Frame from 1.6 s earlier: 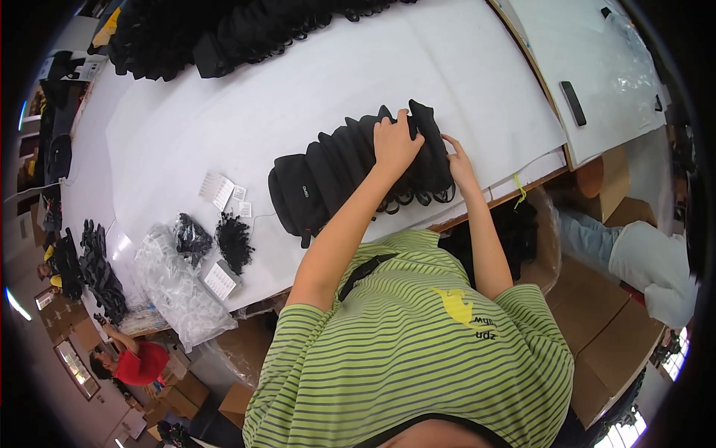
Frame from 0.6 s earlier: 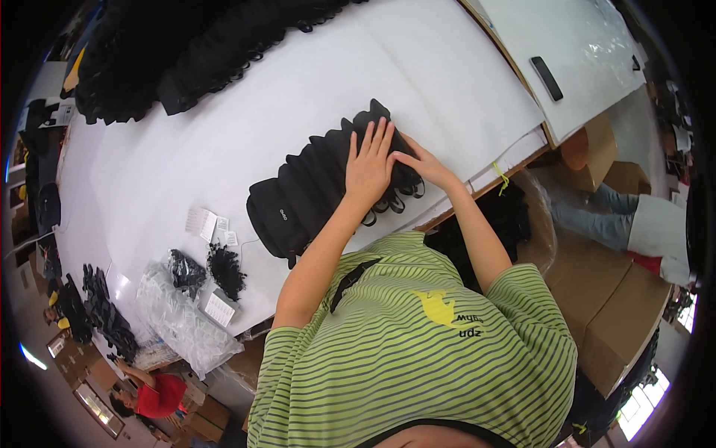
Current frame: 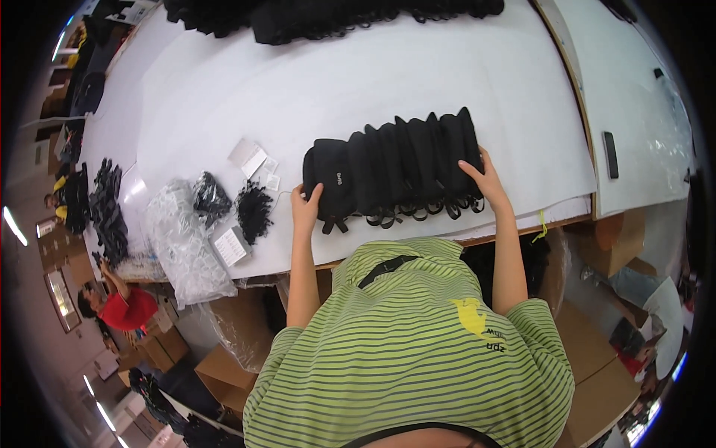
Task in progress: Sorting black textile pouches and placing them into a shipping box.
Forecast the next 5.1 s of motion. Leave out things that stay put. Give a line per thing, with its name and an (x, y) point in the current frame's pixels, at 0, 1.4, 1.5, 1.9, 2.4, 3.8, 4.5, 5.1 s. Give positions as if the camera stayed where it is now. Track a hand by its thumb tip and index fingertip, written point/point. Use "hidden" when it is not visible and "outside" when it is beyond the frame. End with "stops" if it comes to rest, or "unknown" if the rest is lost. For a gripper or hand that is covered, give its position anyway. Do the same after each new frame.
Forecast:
row of black pouches: (394, 168) (408, 164) (408, 164) (413, 162) (409, 164) (409, 163) (355, 167) (265, 323)
left hand: (325, 183)/(302, 179) (335, 173)/(328, 152) (328, 175)/(325, 160) (352, 159)/(337, 154) (375, 172)/(335, 151) (376, 168)/(350, 156) (317, 216)/(308, 188) (272, 339)/(277, 331)
right hand: (461, 161)/(473, 145) (365, 188)/(364, 167) (374, 181)/(373, 160) (377, 166)/(379, 147) (434, 148)/(437, 132) (456, 150)/(460, 148) (422, 167)/(423, 150) (268, 315)/(271, 299)

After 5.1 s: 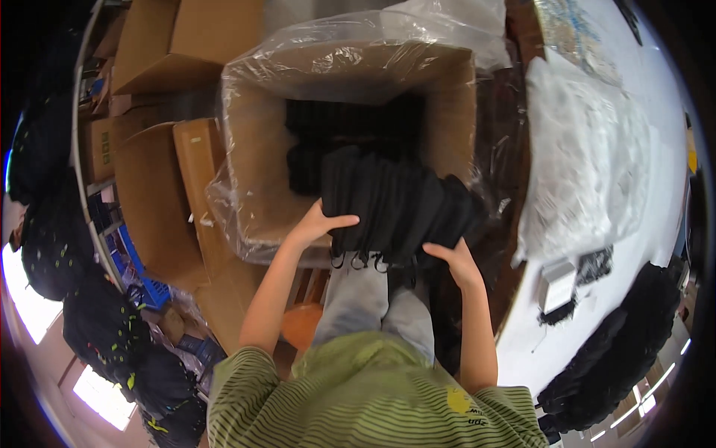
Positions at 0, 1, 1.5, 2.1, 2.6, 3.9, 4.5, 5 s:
row of black pouches: (397, 207) (393, 167) (397, 163) (411, 167) hidden hidden hidden hidden
bunch of black pouches: hidden hidden hidden hidden hidden (552, 395) (526, 378) (517, 355)
left hand: (362, 220)/(357, 197) (379, 171)/(356, 161) (407, 189)/(416, 172) (361, 205)/(362, 198) (469, 357)/(467, 348) (550, 393)/(557, 385) (514, 368)/(523, 363) (517, 362)/(534, 345)
right hand: (430, 245)/(437, 224) (420, 175)/(434, 166) (423, 168)/(430, 167) (392, 221)/(391, 214) (499, 385)/(504, 375) (541, 401)/(537, 407) (517, 380)/(525, 384) (500, 368)/(513, 361)

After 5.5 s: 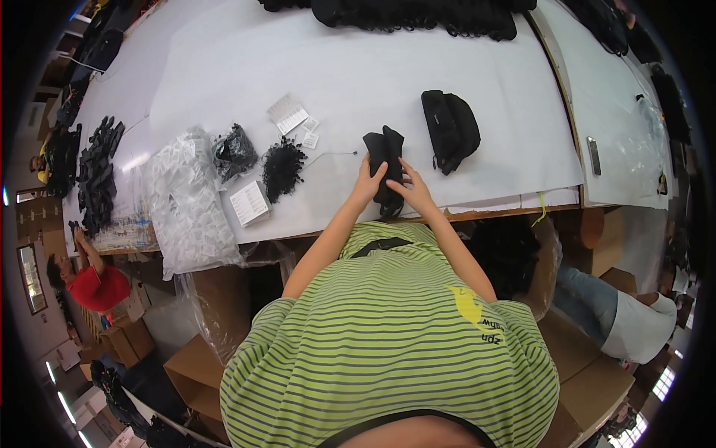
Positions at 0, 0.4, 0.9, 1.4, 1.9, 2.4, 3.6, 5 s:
left hand: (386, 160)/(371, 150) (389, 160)/(372, 150) (402, 157)/(374, 148) (404, 161)/(370, 144) (402, 160)/(359, 146) (404, 142)/(384, 116) (393, 161)/(374, 150) (404, 165)/(362, 152)
right hand: (395, 175)/(399, 158) (421, 147)/(435, 125) (401, 176)/(408, 158) (400, 171)/(409, 157) (394, 181)/(399, 165) (397, 183)/(405, 163) (402, 168)/(411, 150) (449, 135)/(460, 114)

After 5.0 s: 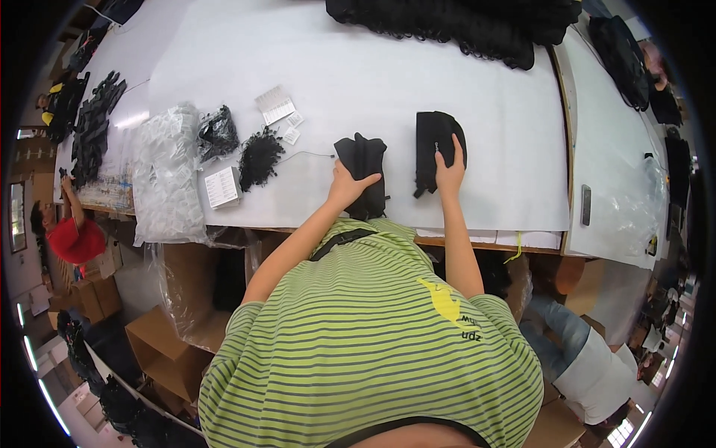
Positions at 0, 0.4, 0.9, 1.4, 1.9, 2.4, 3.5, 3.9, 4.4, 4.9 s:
bunch of black pouches: (364, 170) (367, 168) (373, 170) (382, 168) (379, 146) (383, 108) (372, 105) (375, 109) (376, 108) (386, 117)
black zip pouch: (455, 137) (455, 137) (449, 146) (412, 168) hidden hidden hidden hidden hidden hidden
black zip pouch: (433, 149) (390, 171) (391, 175) hidden hidden hidden hidden hidden hidden hidden
black zip pouch: hidden hidden hidden hidden hidden hidden (404, 22) (453, 119) (425, 117) (423, 122)
black zip pouch: hidden hidden hidden hidden hidden hidden (421, 136) (421, 136) (397, 132) (397, 126)
left hand: (378, 177)/(339, 157) (382, 176)/(336, 151) (392, 185)/(339, 152) (390, 179)/(339, 148) (400, 154)/(349, 130) (401, 111)/(357, 90) (399, 121)/(361, 88) (397, 119)/(362, 86) (398, 116)/(363, 85) (377, 103)/(333, 86)
right hand: (432, 154)/(448, 135) (398, 177)/(400, 161) (443, 164)/(465, 146) (405, 180)/(419, 164) (401, 163)/(401, 149) (400, 121)/(413, 108) (427, 28)/(427, 26) (453, 142)/(451, 135) (425, 143)/(418, 137) (434, 136)/(439, 123)

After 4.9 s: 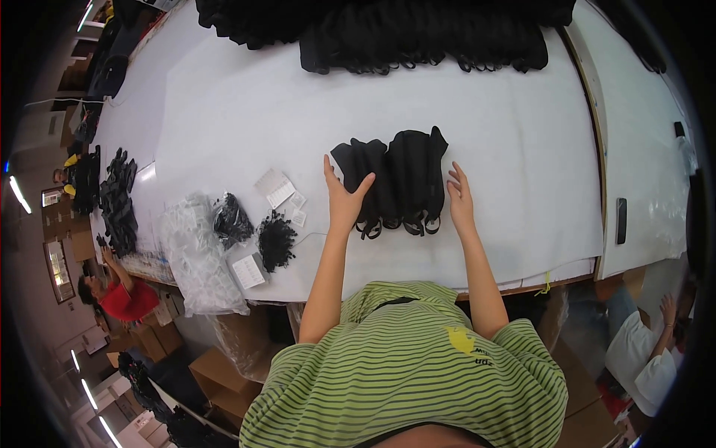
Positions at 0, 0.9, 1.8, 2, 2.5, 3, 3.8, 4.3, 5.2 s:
bunch of black pouches: (389, 179) (386, 176) (384, 176) (387, 172) (387, 173) (387, 174) (381, 175) (367, 178) (374, 175)
small stack of black pouches: (333, 45) (327, 46) (375, 30) (481, 134) (504, 182) (519, 186) stops
left hand: (374, 174)/(326, 157) (417, 193)/(370, 160) (416, 183)/(367, 149) (414, 179)/(367, 146) unknown
right hand: (448, 184)/(452, 166) (331, 71)/(323, 40) (400, 63)/(375, 15) (478, 172)/(483, 132) (482, 196)/(499, 176) (426, 200)/(444, 166) (423, 178)/(435, 158) (452, 184)/(470, 157) (496, 193)/(513, 172)

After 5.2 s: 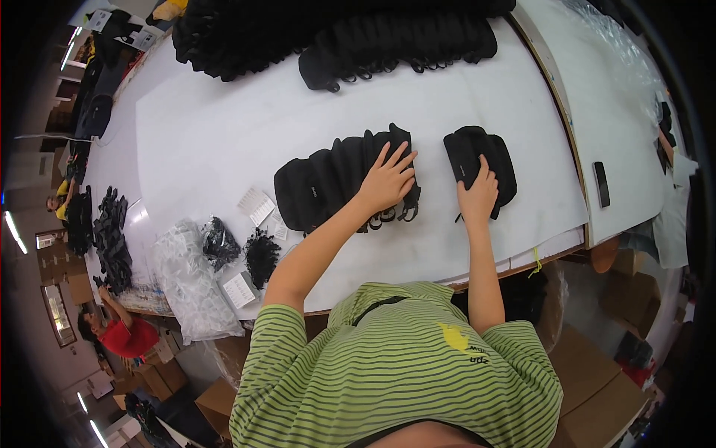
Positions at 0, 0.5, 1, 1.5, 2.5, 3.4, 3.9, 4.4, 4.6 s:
bunch of black pouches: (345, 181) (349, 179) (348, 181) (355, 179) (365, 181) stops
left hand: (412, 180)/(410, 172) (414, 166)/(418, 156) (424, 177)/(427, 152) (420, 175)/(428, 145) (324, 195)/(308, 194) (340, 177)/(310, 154) (359, 181)/(330, 156) (313, 173)/(278, 171) (316, 174)/(298, 171)
right hand: (465, 180)/(477, 157) (419, 170)/(423, 155) (484, 165)/(495, 149) (434, 160)/(434, 144) (412, 180)/(429, 156) stops

